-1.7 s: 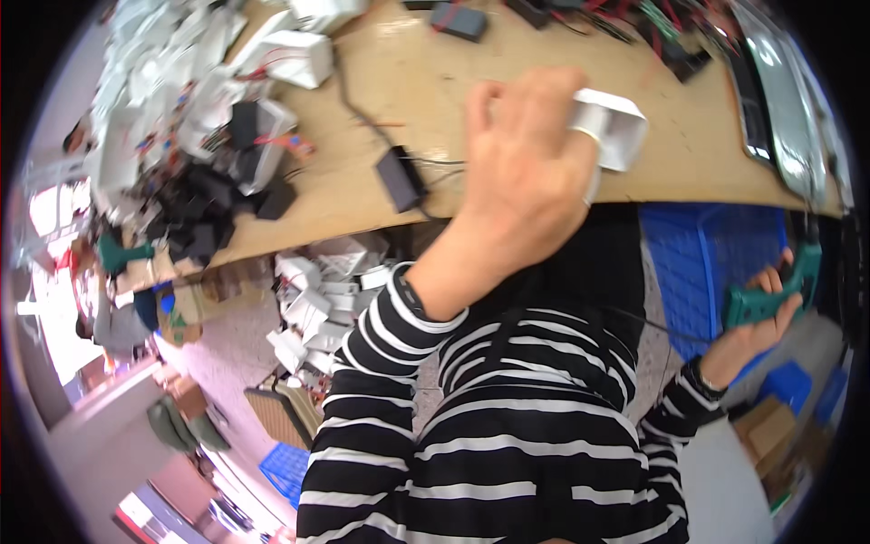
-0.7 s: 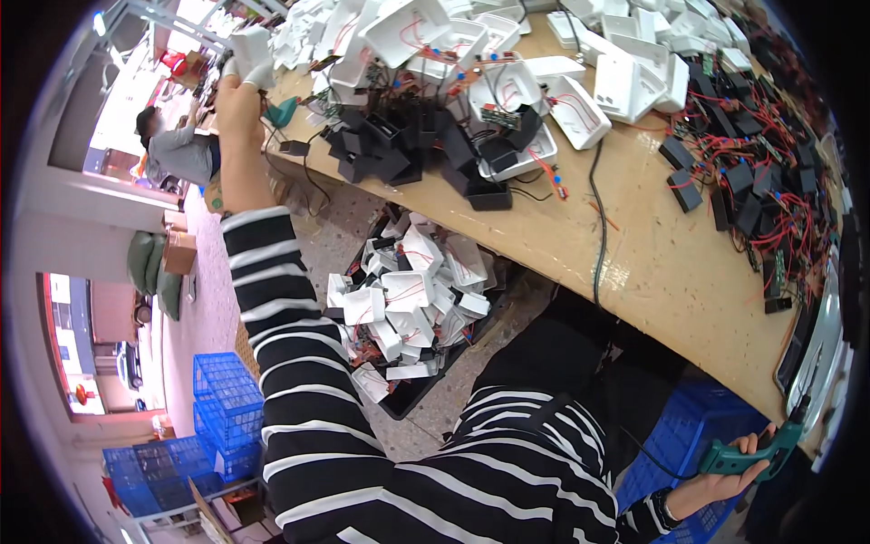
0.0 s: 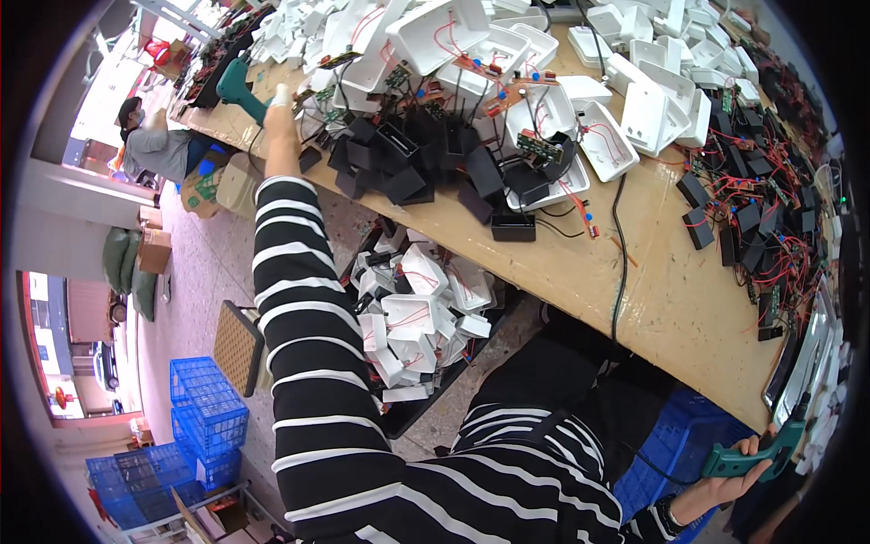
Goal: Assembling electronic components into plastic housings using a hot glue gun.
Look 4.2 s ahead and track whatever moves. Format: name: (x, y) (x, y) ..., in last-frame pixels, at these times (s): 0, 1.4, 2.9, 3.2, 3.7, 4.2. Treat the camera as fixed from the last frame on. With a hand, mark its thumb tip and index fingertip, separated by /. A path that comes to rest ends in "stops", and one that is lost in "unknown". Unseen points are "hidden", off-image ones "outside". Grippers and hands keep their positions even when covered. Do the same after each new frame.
green soldering gun: (761, 456) (759, 441) (752, 454) (754, 451) (753, 452) (742, 430)
white plastic housing: (647, 112) (688, 280) (707, 320) stops
black box with circuit board and wires: hidden hidden (687, 188) (653, 201) (652, 223) (721, 193)
black box with circuit board and wires: hidden (716, 237) (683, 233) (664, 213) stops
left hand: (283, 86)/(293, 94) (682, 313)/(685, 309) (684, 171)/(680, 145) (635, 201)/(652, 176) (653, 220)/(673, 217) (720, 117)/(732, 100)
right hand: (766, 458)/(776, 430) (756, 455)/(766, 419) (748, 464)/(759, 430) (748, 464)/(758, 429) (748, 466)/(759, 431) (742, 453)/(750, 401)

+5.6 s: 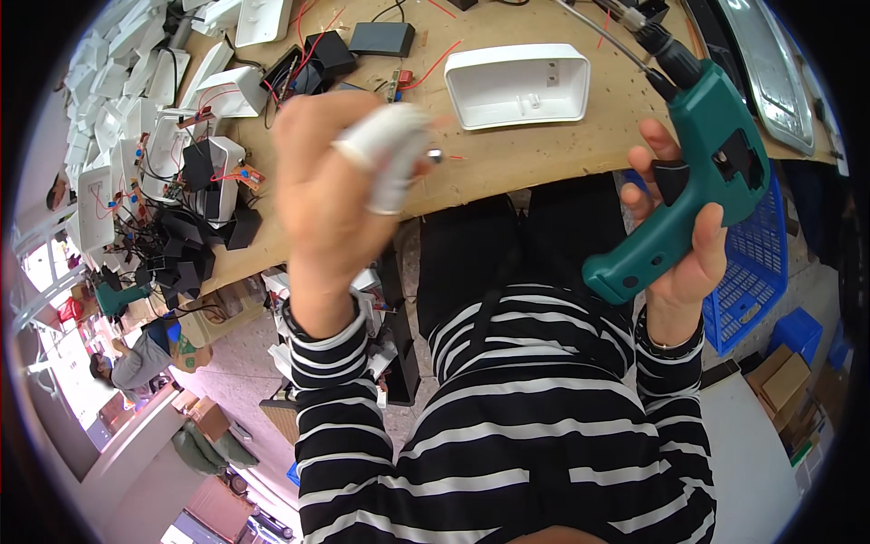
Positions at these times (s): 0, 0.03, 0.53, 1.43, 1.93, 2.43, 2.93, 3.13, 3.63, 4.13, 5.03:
green soldering gun: (707, 170) (709, 168) (715, 220) (713, 311) (670, 312) (664, 315) (662, 306) (664, 297) (667, 275) (673, 273) (682, 272)
white plastic housing: (517, 86) (517, 86) (517, 86) (531, 80) (535, 78) (538, 77) (546, 81) (537, 76) (531, 79) (543, 83) (550, 84)
black box with circuit board and wires: (356, 98) (357, 98) (307, 186) (347, 201) (352, 195) (351, 196) (370, 193) (352, 194) (347, 200) (366, 192) (375, 187)
left hand: (410, 147)/(407, 113) (377, 139)/(368, 107) (270, 128)/(260, 95) (525, 106)/(513, 89) (519, 100)/(509, 89) (531, 98)/(519, 89) (560, 104)/(550, 87) (537, 97)/(529, 85) (554, 95)/(545, 81) (565, 109)/(556, 90) (578, 112)/(566, 97)

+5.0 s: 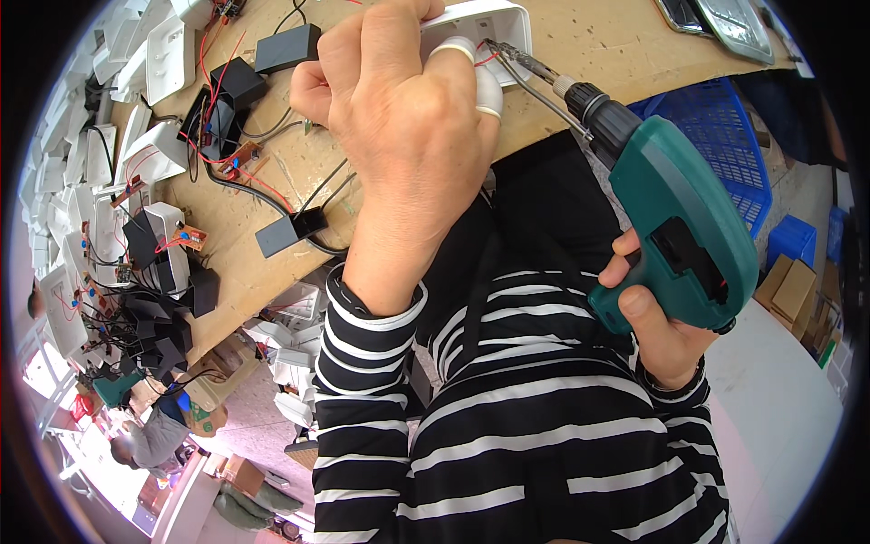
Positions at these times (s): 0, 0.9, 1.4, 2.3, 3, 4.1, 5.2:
green soldering gun: (680, 222) (679, 226) (689, 244) (725, 279) (717, 277) (678, 252) (669, 233)
left hand: (511, 64)/(490, 50) (504, 39)/(486, 27) (470, 65)/(458, 51) (466, 76)/(455, 56) (466, 64)/(454, 47) (451, 57)/(438, 59) (460, 56)/(442, 59)
right hand: (616, 300)/(638, 226) (619, 302)/(645, 224) (635, 321)/(666, 223) (672, 352)/(695, 244) (659, 356)/(685, 246) (615, 320)/(630, 241) (604, 302)/(630, 214)

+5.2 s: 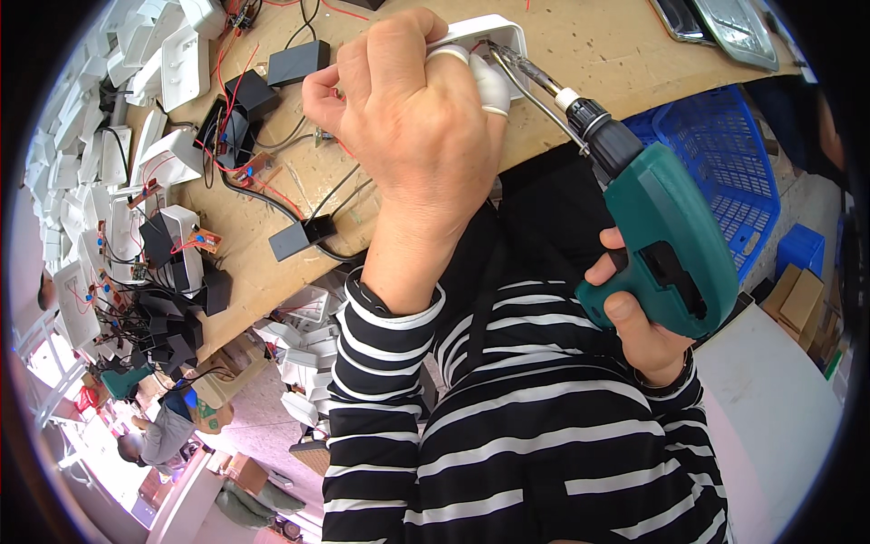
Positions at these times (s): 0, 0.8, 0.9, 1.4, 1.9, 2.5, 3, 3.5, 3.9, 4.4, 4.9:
green soldering gun: (666, 242) (662, 236) (662, 236) (665, 241) (665, 242) (707, 282) (711, 280) (728, 262) (753, 215) (746, 176) (748, 184)
white plastic housing: (465, 54) (466, 55) (465, 55) (467, 55) (466, 56) (469, 56) (464, 60) (464, 60) (86, 298) (93, 380) hidden
black box with circuit board and wires: (302, 237) (301, 237) (301, 238) (302, 237) (301, 239) (302, 237) (300, 243) (305, 231) (188, 325) (168, 387) hidden
left hand: (469, 70)/(452, 73) (469, 71)/(456, 71) (466, 73)/(456, 72) (471, 69)/(457, 73) (472, 66)/(458, 72) (471, 68)/(459, 70) (462, 71)/(440, 70) (446, 113)/(425, 45) (107, 325)/(89, 281) (95, 376)/(95, 377) (90, 397)/(88, 399)
right hand: (602, 308)/(628, 224) (592, 293)/(622, 241) (590, 294)/(621, 243) (596, 308)/(621, 233) (596, 309)/(622, 232) (626, 353)/(667, 248) (647, 344)/(681, 241) (687, 302)/(704, 223) (729, 241)/(726, 172) (731, 197)/(722, 129) (736, 223)/(730, 132)

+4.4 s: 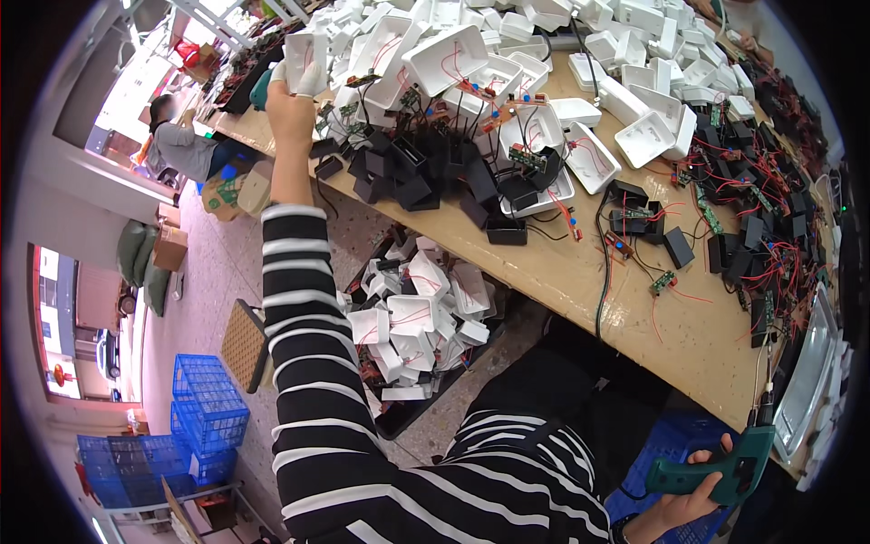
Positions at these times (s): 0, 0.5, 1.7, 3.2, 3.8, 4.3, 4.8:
green soldering gun: (731, 469) (733, 466) (727, 492) (731, 416) (730, 405) stops
white plastic housing: (644, 139) (644, 139) (695, 348) (691, 343) stops
black box with circuit board and wires: (651, 224) (651, 224) (651, 224) (654, 279) (612, 230) (634, 295) (652, 308)
left hand: (316, 66)/(305, 65) (305, 62)/(294, 57) (687, 334)/(710, 322) (669, 354)/(685, 349) (650, 230)/(657, 219) (680, 360)/(692, 353) (670, 376)/(688, 365)
right hand: (721, 471)/(739, 447) (720, 474)/(743, 446) (713, 503)/(738, 474) (733, 434)/(739, 388) (734, 425)/(735, 380) (730, 414)/(732, 374) (723, 431)/(715, 379)

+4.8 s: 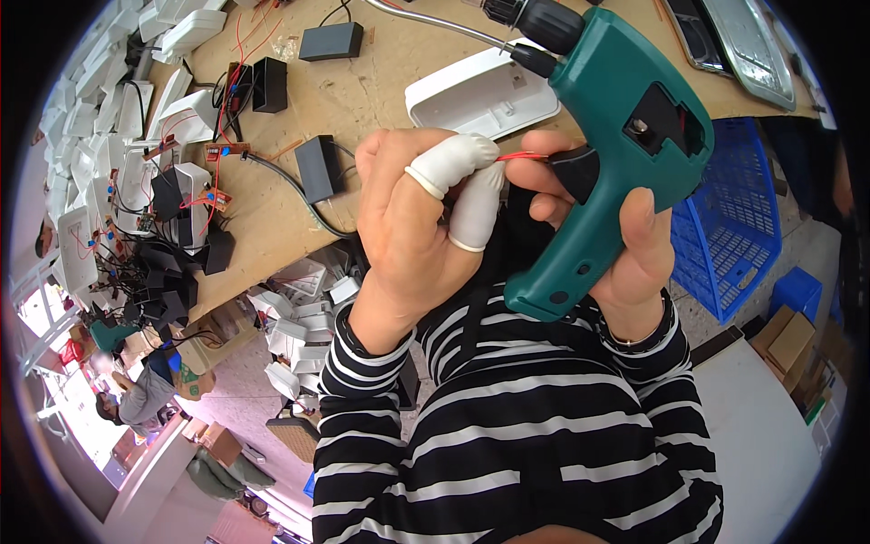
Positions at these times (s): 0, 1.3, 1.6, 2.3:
green soldering gun: (628, 129) (615, 136) (622, 136) (735, 250)
left hand: (485, 173)/(477, 145) (469, 187)/(471, 165) (469, 183)/(469, 163) (480, 184)/(486, 165)
right hand: (658, 190)/(567, 103) (653, 222)/(547, 123) (660, 204)/(562, 118) (728, 310)/(702, 211)

